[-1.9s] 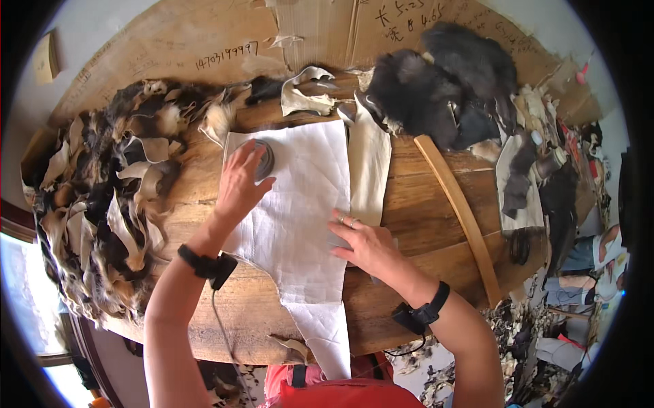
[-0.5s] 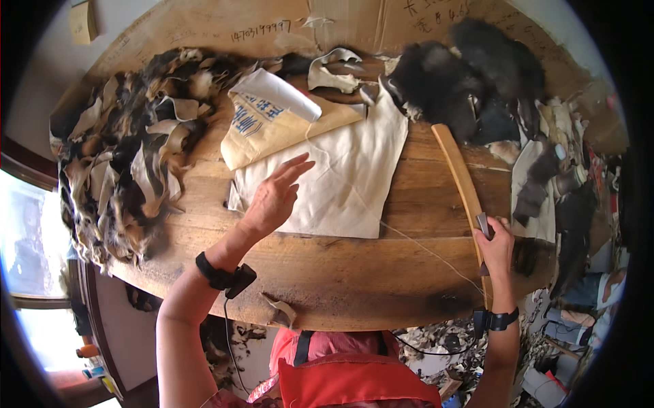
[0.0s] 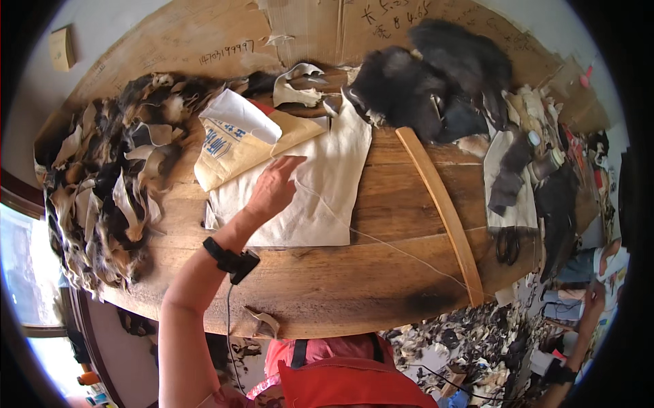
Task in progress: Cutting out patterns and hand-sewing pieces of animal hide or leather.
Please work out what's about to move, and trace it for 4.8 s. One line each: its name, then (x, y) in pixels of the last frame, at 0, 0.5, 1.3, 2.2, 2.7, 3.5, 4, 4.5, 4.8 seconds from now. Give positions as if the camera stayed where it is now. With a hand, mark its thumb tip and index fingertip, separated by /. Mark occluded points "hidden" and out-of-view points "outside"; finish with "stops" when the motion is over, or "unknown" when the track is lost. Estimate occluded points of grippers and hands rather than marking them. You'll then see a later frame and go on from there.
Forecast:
gray flared leather knife: hidden hidden (561, 232) (450, 260) (256, 190) (298, 143) (305, 132) (310, 125) (311, 128)
broad cream hide piece: (312, 194) (312, 194) (312, 194) (312, 194) (312, 194) (299, 210) (297, 206) (298, 204) (297, 210)
needle with long white thread: (373, 239) (389, 243) (413, 303) hidden hidden hidden hidden hidden hidden
left hand: (288, 183)/(305, 161) (324, 199)/(328, 197) (393, 272)/(401, 262) (311, 328)/(319, 290) (167, 199)/(211, 127) (317, 152)/(317, 145) (326, 148)/(325, 143) (330, 142)/(330, 138) (331, 145)/(328, 142)

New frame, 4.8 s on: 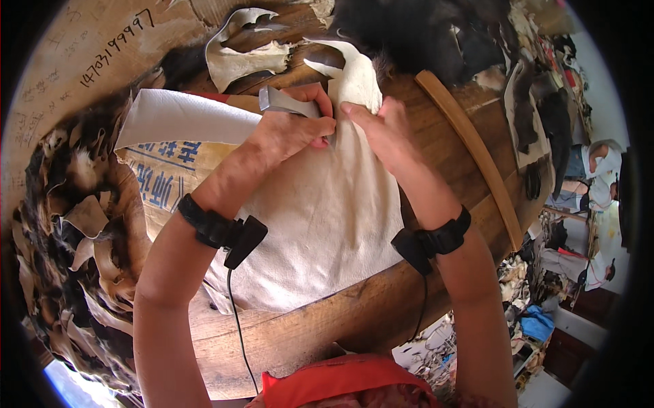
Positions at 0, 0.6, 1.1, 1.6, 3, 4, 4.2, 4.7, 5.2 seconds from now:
gray flared leather knife: (293, 105) (294, 177) (280, 220) (286, 211) (256, 305) (436, 177) (422, 163) (444, 174) (444, 174)
broad cream hide piece: (312, 219) (313, 246) (306, 259) (302, 260) (260, 251) stops
long tapered cream hide piece: hidden hidden hidden hidden (338, 312) (366, 257) (358, 245) (347, 276) (346, 254)
left hand: (335, 123)/(329, 119) (332, 204)/(328, 198) (317, 229)/(314, 223) (322, 227)/(319, 223) (271, 325)/(272, 315) (331, 317)/(319, 286) (332, 313)/(319, 306) (298, 346)/(292, 342) (296, 319)/(280, 319)
right hand: (343, 106)/(368, 121) (358, 100)/(360, 101) (345, 220)/(349, 198) (347, 223)/(349, 219) (366, 305)/(370, 301) (414, 171)/(418, 150) (407, 165)/(408, 141) (364, 191)/(371, 187) (367, 174)/(373, 135)

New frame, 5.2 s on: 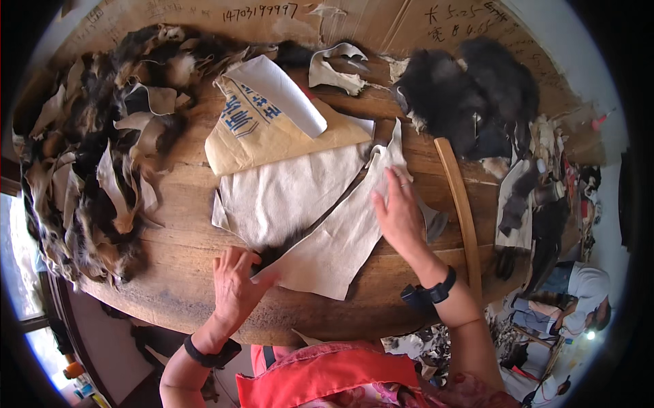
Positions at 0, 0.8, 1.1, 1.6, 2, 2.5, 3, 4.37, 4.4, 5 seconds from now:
gray flared leather knife: (433, 218) (433, 218) (433, 218) (433, 218) (433, 218) (433, 218) (433, 218) (414, 200) (415, 200) (414, 179)
broad cream hide piece: (281, 194) (281, 194) (281, 194) (281, 194) (288, 187) (300, 180) (300, 180) (300, 180) (300, 180) (288, 201)
long tapered cream hide piece: (337, 235) (318, 248) (314, 252) (322, 248) (318, 246) (338, 234) (342, 225) stops
left hand: (270, 272)/(258, 263) (251, 281)/(239, 279) (248, 275)/(239, 272) (257, 266)/(251, 263) (248, 245)/(254, 235) (264, 274)/(252, 256) (248, 264)/(239, 262) (320, 212)/(326, 192) (326, 200)/(333, 183) (364, 156)/(367, 150)
right hand: (376, 189)/(392, 165) (350, 209)/(361, 180) (334, 234)/(347, 197) (349, 229)/(357, 191) (309, 259)/(323, 215) (298, 265)/(312, 220) (289, 275)/(305, 223) (416, 210)/(425, 202) (415, 211)/(424, 203) (425, 170)/(404, 168)

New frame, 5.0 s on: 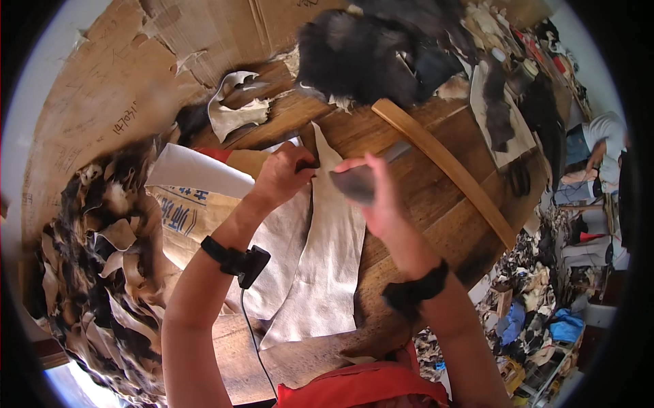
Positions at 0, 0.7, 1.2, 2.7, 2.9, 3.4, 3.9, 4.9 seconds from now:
white and tan printed paper pattern: (199, 199) (199, 199) (199, 199) (237, 194) (253, 270) (278, 257) (274, 263) (193, 198)
gray flared leather knife: (363, 177) (347, 159) (346, 187) (410, 187) (397, 176) (412, 198) stops
broad cream hide piece: (281, 240) (287, 250) (282, 246) (259, 254) stops
small dark fur scrap: hidden hidden (319, 176) (312, 352) stops
left hand: (311, 170)/(310, 163) (312, 177)/(311, 171) (308, 175)/(307, 171) (226, 242)/(228, 238) (286, 383)/(296, 370) (315, 377)/(320, 372) (201, 307)/(213, 308) (190, 316)/(166, 299)
right hand: (374, 152)/(352, 164) (331, 159)/(324, 163) (328, 186)/(320, 189) (402, 190)/(408, 171) (396, 182)/(396, 163) (387, 218)/(385, 206) (430, 232)/(429, 223) (517, 206)/(517, 212)

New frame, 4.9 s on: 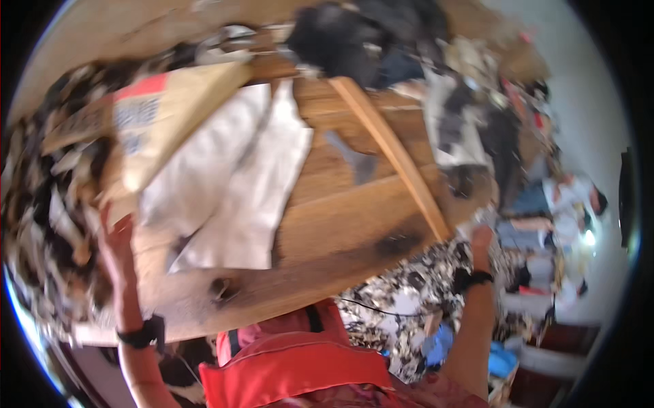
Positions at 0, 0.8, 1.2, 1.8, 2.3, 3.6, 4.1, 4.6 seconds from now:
broad cream hide piece: (209, 163) (209, 163) (209, 163) (201, 170) (198, 166) (203, 171) stops
long tapered cream hide piece: (257, 194) (218, 199) (212, 221) (231, 203) (233, 215) (246, 196) (251, 205) (248, 204)
needle with long white thread: hidden (251, 232) (272, 235) (272, 237) (264, 232) (252, 260) (340, 189) (355, 200)
left hand: (123, 224)/(107, 203) (217, 241)/(189, 213) (218, 241)/(198, 219) (211, 235)/(205, 224) (210, 230)/(205, 225) (210, 231)/(207, 225) (210, 230)/(207, 226) (257, 247)/(257, 229)
right hand: (462, 219)/(462, 225) (232, 213)/(226, 214) (253, 191)/(250, 191) (228, 220)/(215, 212) (210, 206)/(206, 208) (212, 248)/(211, 244) (539, 117)/(529, 108) (551, 91)/(551, 86)

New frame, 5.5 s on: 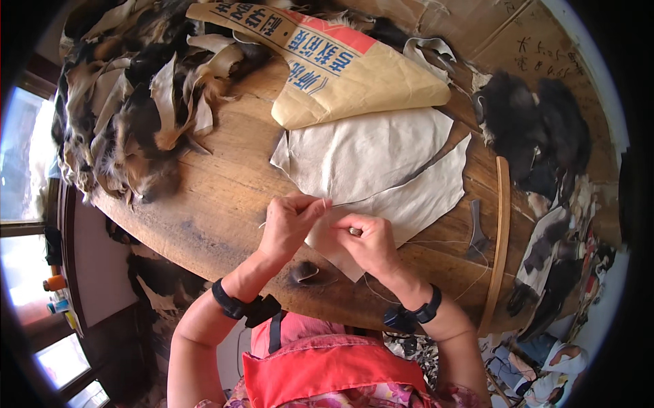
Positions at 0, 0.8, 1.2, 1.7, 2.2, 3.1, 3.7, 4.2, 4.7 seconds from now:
broad cream hide piece: (356, 155) (360, 152) (359, 151) (360, 149) (373, 148) (372, 143) (371, 142) (369, 147) (369, 147)
long tapered cream hide piece: (393, 209) (395, 211) (395, 210) (388, 210) (394, 216) (405, 214) (406, 208) (429, 193) (429, 191)
needle with long white thread: (353, 230) (338, 220) (325, 221) (361, 220) (547, 243) (508, 194) (490, 196) (483, 240) (479, 242)
left hand: (329, 208)/(328, 212) (328, 214)/(325, 210) (327, 217)/(325, 211) (322, 213)/(330, 212) (345, 207)/(352, 194) (384, 185)/(393, 172) (393, 178)/(395, 165) (418, 174)/(418, 159) (414, 170)/(416, 162)
right hand: (335, 229)/(333, 226) (339, 225)/(338, 222) (335, 222)/(337, 221) (378, 223)/(382, 219) (613, 222)/(622, 205) (423, 186)/(422, 180) (434, 183)/(441, 173) (434, 160)/(430, 149) (429, 163)/(425, 156)

